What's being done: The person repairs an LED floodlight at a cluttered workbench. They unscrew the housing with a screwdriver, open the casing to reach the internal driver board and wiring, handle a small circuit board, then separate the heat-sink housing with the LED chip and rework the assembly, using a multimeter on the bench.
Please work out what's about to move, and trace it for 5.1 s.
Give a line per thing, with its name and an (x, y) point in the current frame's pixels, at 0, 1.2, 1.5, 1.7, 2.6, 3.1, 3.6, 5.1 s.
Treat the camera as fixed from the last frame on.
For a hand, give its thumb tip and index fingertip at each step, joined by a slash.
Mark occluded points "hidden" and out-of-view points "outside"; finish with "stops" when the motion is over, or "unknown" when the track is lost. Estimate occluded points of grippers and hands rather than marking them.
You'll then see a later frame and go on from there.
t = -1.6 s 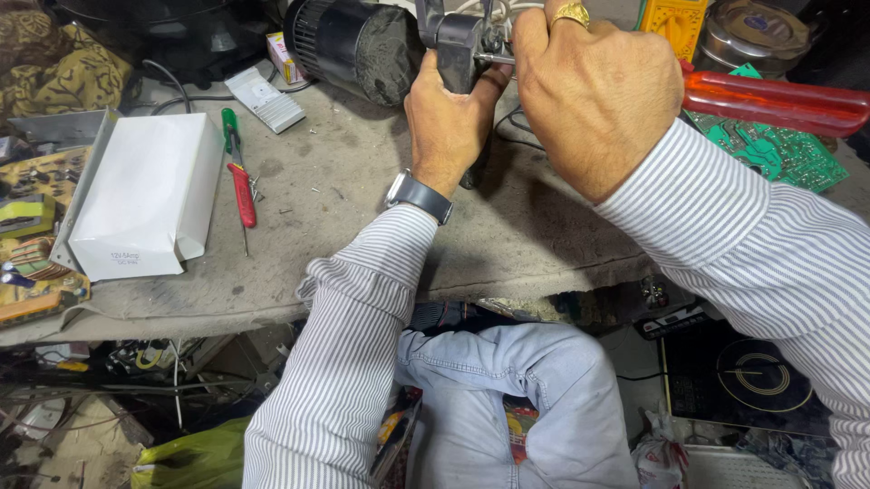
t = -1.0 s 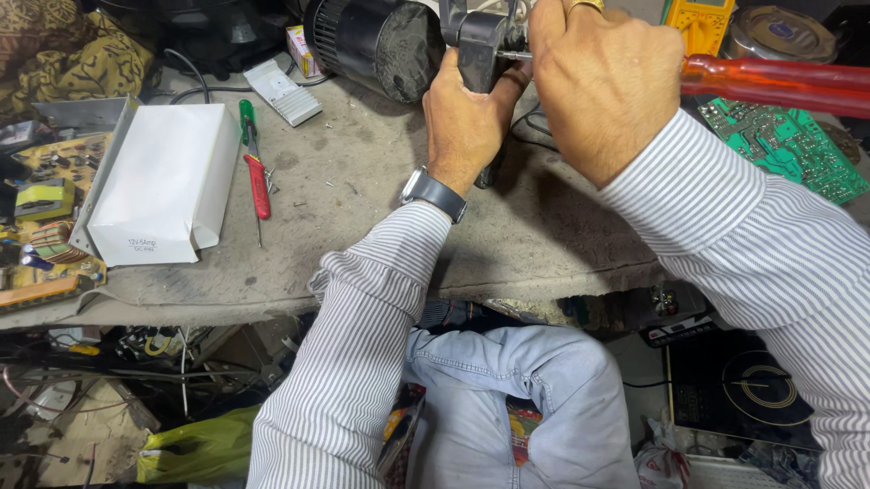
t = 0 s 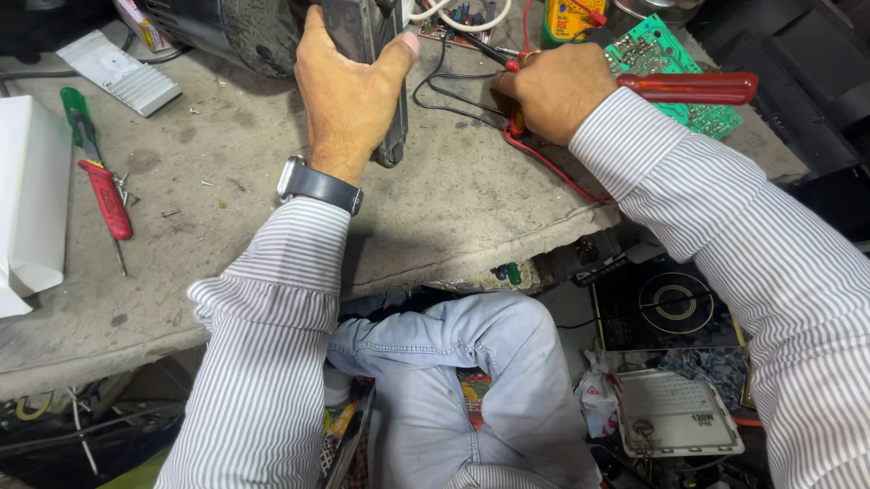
black LED floodlight housing: (302, 24) (289, 33) (287, 32) (285, 27) (289, 24) (283, 25) (292, 34) (317, 33)
large red-handled screwdriver: (632, 87) (579, 131) (533, 125) (527, 121) (557, 52) (547, 52) (566, 62) (572, 78)
black slotted cover plate: (397, 88) (365, 108) (365, 102) (369, 104) (378, 95) (382, 98) (377, 115) (397, 108)
left hand: (408, 37)/outside (364, 101)/(368, 60) (366, 98)/(372, 55) (368, 97)/(372, 52) (377, 87)/(388, 49) (381, 76)/(394, 60) (378, 90)/(394, 89) (405, 101)/(400, 94)
right hand: (523, 97)/(504, 83) (563, 175)/(602, 126) (553, 170)/(577, 117) (547, 162)/(565, 107) (587, 75)/(575, 18) (603, 88)/(589, 36) (604, 106)/(593, 64) (519, 83)/(542, 87)

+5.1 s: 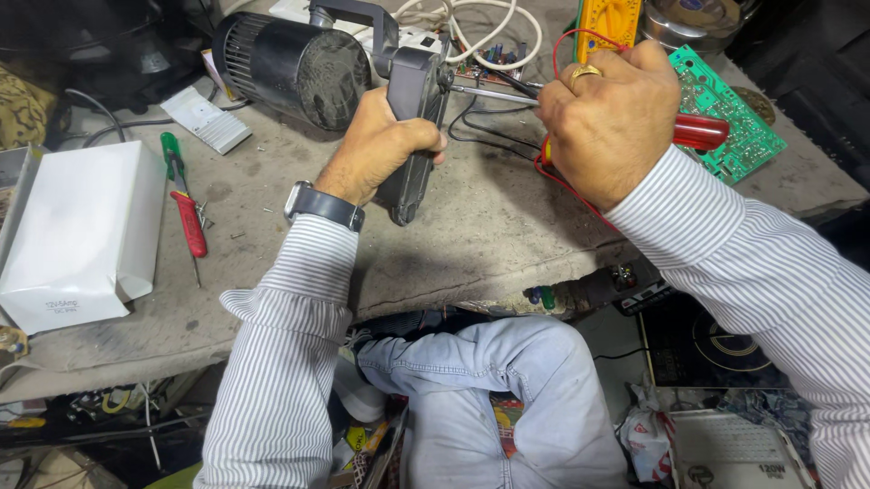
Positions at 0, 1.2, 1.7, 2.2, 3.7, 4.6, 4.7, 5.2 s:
black LED floodlight housing: (364, 82) (382, 62) (398, 66) (383, 84) (366, 79) (380, 75) (377, 76) (386, 76)
large red-handled screwdriver: (598, 111) (578, 134) stops
thin green-handled screwdriver: (178, 177) (178, 177) (170, 164) hidden (563, 113) (599, 128) (601, 113) (584, 133)
left hand: (440, 136)/(436, 130) (478, 130)/(461, 122) (479, 133)/(459, 112) (454, 140)/(446, 117) (426, 124)/(428, 115) (450, 122)/(449, 125) stops
right hand: (548, 117)/(569, 120) (286, 218)/(249, 221) (178, 251)/(163, 236) unknown

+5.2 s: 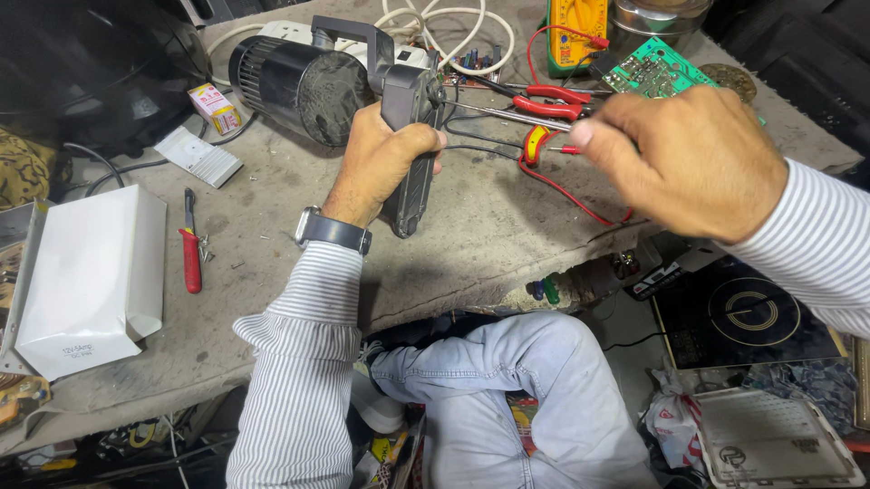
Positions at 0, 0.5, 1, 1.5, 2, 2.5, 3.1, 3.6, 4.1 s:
black LED floodlight housing: (364, 95) (368, 93) (373, 87) (375, 91) (376, 91) (376, 90) (379, 96) (363, 97) (348, 116)
thin green-handled screwdriver: (564, 128) (569, 119) (593, 121) (596, 117) (597, 121) (540, 87) hidden hidden (614, 141)
black slotted cover plate: (424, 156) (425, 154) (434, 155) (435, 154) (435, 155) (435, 154) (438, 159) (423, 156) (396, 167)
left hand: (437, 134)/(434, 133) (439, 137)/(435, 131) (447, 138)/(441, 132) (449, 137)/(445, 132) (450, 136)/(444, 130) (449, 139)/(440, 126) (451, 144)/(443, 125) (428, 145)/(427, 128) (403, 146)/(416, 156)
right hand: (585, 156)/(606, 126) (598, 131)/(594, 117) (552, 129)/(566, 129) (530, 114)/(546, 104) (526, 113)/(539, 112) (489, 108)/(505, 100) (473, 104)/(480, 101) (528, 47)/(542, 62) (568, 156)/(589, 124)

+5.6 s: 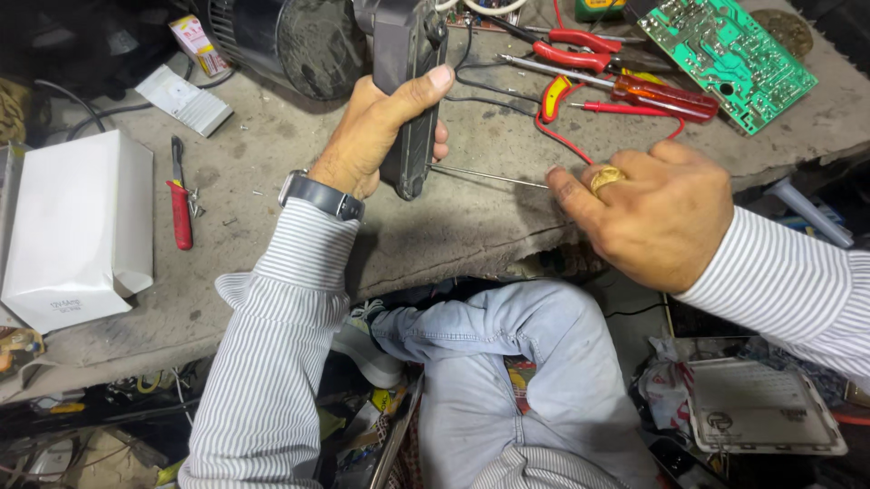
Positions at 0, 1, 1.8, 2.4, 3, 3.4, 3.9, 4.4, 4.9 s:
black LED floodlight housing: (360, 48) (361, 53) (375, 34) (371, 40) stops
thin green-handled screwdriver: (551, 187) (557, 184) (550, 168) (569, 168) (569, 174) (571, 181) (576, 174) hidden hidden
black slotted cover plate: (424, 115) (432, 121) (450, 97) (445, 103) (447, 106) (446, 106) (445, 106) (440, 105) (444, 98)
left hand: (443, 76)/(440, 101) (447, 80)/(442, 112) (473, 47)/(460, 91) (465, 52)/(458, 89) (467, 56)/(456, 98) (467, 55)/(456, 94) (463, 57)/(454, 94) (461, 55)/(452, 92) (405, 21)/(452, 86)
right hand: (565, 216)/(550, 187) (573, 205)/(570, 186) (563, 186)/(561, 170) (546, 173)/(562, 176) (536, 171)/(549, 174) (506, 178)/(531, 166) (522, 165)/(528, 160) (579, 108)/(562, 88) (578, 6)/(573, 5)

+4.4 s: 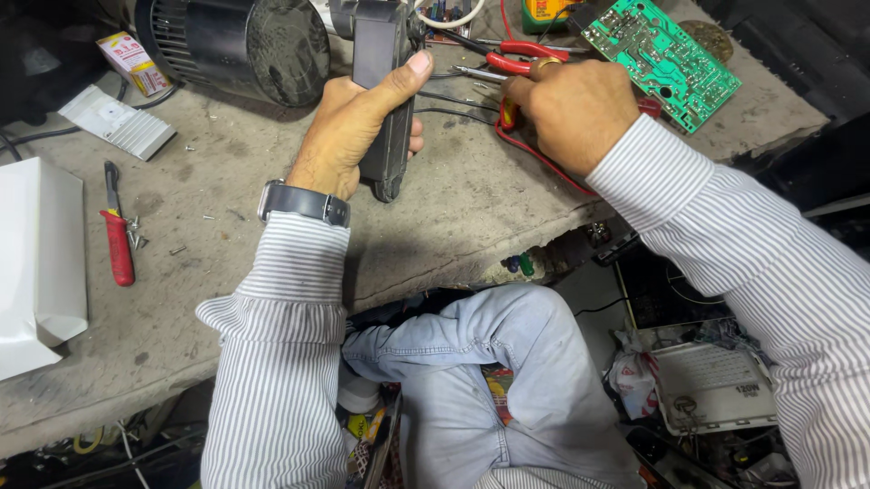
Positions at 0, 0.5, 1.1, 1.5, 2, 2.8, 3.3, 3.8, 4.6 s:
black LED floodlight housing: (326, 52) (327, 56) (315, 51) (319, 49) (321, 54) (260, 64) (257, 69) (224, 70) (161, 67)
black slotted cover plate: (401, 115) (404, 108) (399, 111) (397, 109) (453, 116) (439, 165) (444, 151) (418, 182) (413, 149)
left hand: (420, 64)/(412, 102) (360, 30)/(411, 97) (325, 26)/(395, 63) (339, 34)/(397, 81) (342, 30)/(400, 108) (199, 55)/(339, 75) (168, 61)/(325, 78) (115, 66)/(279, 60) (30, 79)/(195, 39)
right hand: (535, 114)/(518, 96) (528, 16)/(522, 15) (470, 64)/(468, 44) (408, 47)/(412, 25) (481, 65)/(487, 47) (472, 110)/(459, 96) (486, 97)/(474, 88) (442, 120)/(461, 127) (420, 111)/(434, 62)

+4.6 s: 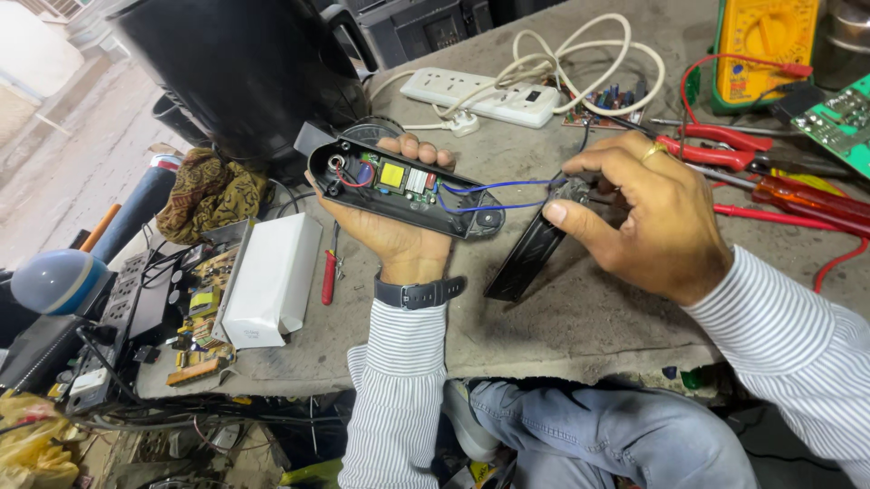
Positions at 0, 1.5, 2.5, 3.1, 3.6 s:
black LED floodlight housing: (370, 170) (450, 145) (451, 148) (458, 155) (489, 163)
black slotted cover plate: (536, 244) (626, 318) (592, 312) (592, 312) (570, 317)
left hand: (305, 180)/(391, 153) (388, 137)/(447, 99) (397, 146)/(426, 110) (408, 146)/(440, 106) (459, 133)/(494, 152)
right hand: (551, 209)/(574, 165) (536, 236)/(546, 217) (508, 216)/(535, 183) (520, 226)/(545, 187) (622, 303)/(603, 228)

